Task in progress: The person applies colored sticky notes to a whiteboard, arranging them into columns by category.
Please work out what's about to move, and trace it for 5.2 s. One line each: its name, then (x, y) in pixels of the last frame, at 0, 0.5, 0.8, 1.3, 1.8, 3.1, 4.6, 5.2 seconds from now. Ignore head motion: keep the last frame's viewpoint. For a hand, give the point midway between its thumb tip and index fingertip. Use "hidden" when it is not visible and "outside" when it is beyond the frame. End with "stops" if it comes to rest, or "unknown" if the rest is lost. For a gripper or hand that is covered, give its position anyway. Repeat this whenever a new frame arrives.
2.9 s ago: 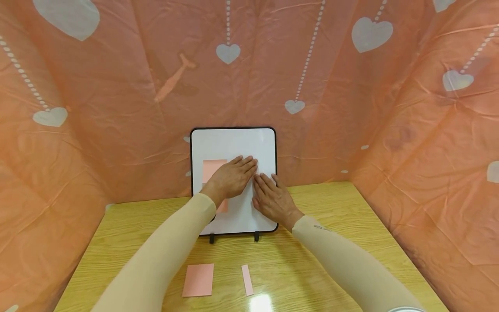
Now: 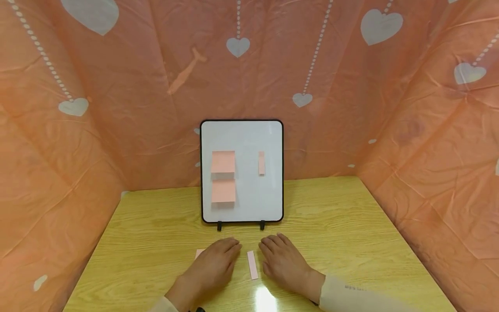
left hand: (236, 252) (245, 270) (247, 273) (250, 270) (250, 271) (251, 270) (250, 270) (248, 282)
right hand: (258, 254) (252, 273) (253, 272) (254, 267) (253, 272) (253, 266) (253, 255) (254, 255)

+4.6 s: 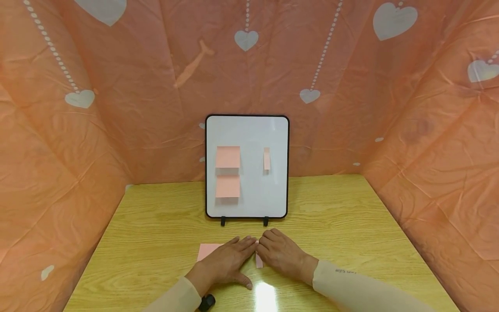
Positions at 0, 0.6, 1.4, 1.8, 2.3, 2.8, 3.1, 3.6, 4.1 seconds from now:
narrow pink sticky note: (259, 255) (258, 253) (257, 250) (259, 240) (267, 202) (269, 186) stops
left hand: (253, 265) (252, 277) (257, 283) stops
right hand: (257, 251) (258, 250) (259, 240) (260, 230) (267, 204) (269, 189) (268, 186) stops

